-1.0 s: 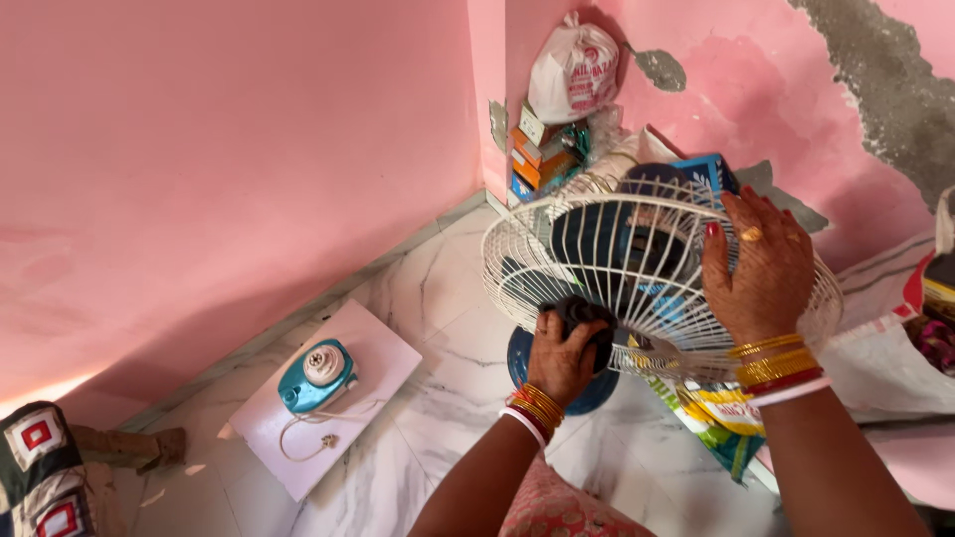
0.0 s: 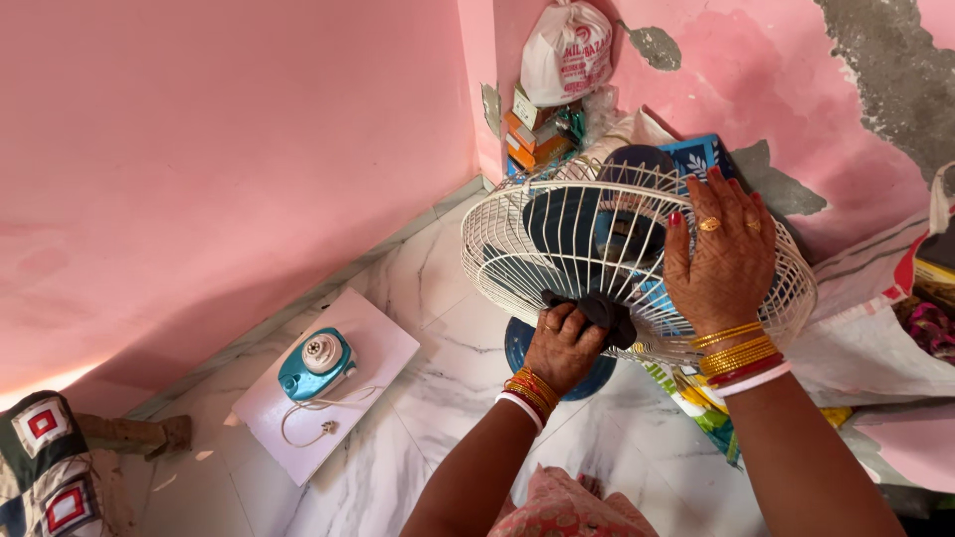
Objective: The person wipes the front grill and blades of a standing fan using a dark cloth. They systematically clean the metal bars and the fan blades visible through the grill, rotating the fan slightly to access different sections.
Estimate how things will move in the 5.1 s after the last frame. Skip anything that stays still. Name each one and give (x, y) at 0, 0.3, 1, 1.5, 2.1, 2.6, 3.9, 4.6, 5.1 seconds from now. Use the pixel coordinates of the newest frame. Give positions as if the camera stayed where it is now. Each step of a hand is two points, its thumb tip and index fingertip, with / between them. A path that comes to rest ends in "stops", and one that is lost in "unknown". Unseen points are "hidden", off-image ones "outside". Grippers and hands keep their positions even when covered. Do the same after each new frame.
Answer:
dark cloth: (600, 316) (635, 279) (616, 313) (651, 307) (668, 316) (632, 326) (678, 325) (687, 330) (582, 326)
blue fan with white wire grill: (624, 261) (626, 263) (634, 271) (639, 271) (646, 274) (647, 278) (635, 274) stops
left hand: (602, 339)/(608, 318) (641, 314)/(662, 288) (625, 342)/(643, 323) (655, 347)/(682, 333) (678, 354)/(699, 340) (642, 353)/(655, 341) (681, 362)/(713, 336) (687, 369)/(722, 355) (595, 358)/(611, 339)
right hand: (673, 217)/(694, 177) (681, 216)/(690, 177) (736, 205)/(702, 184) (726, 236)/(700, 193) (755, 237)/(700, 206) (743, 238)/(700, 203) (820, 209)/(711, 214) (795, 224)/(702, 222) (796, 225)/(711, 213)

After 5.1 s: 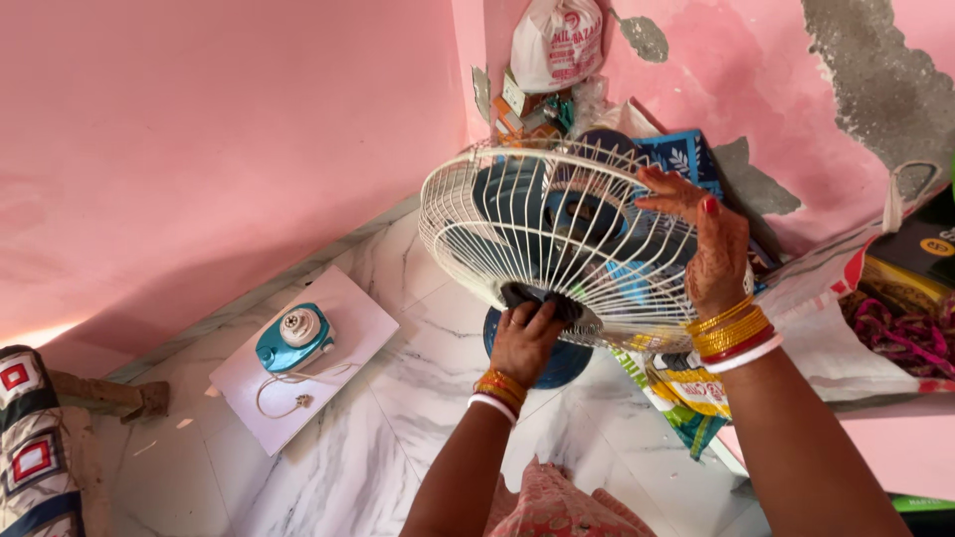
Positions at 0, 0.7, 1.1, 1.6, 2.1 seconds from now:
dark cloth: (543, 304) (621, 280) (600, 300) (632, 242) (593, 220)
left hand: (554, 336)/(570, 318) (624, 308)/(643, 290) (603, 320)/(615, 300) (636, 260)/(632, 225) (598, 224)/(593, 185)

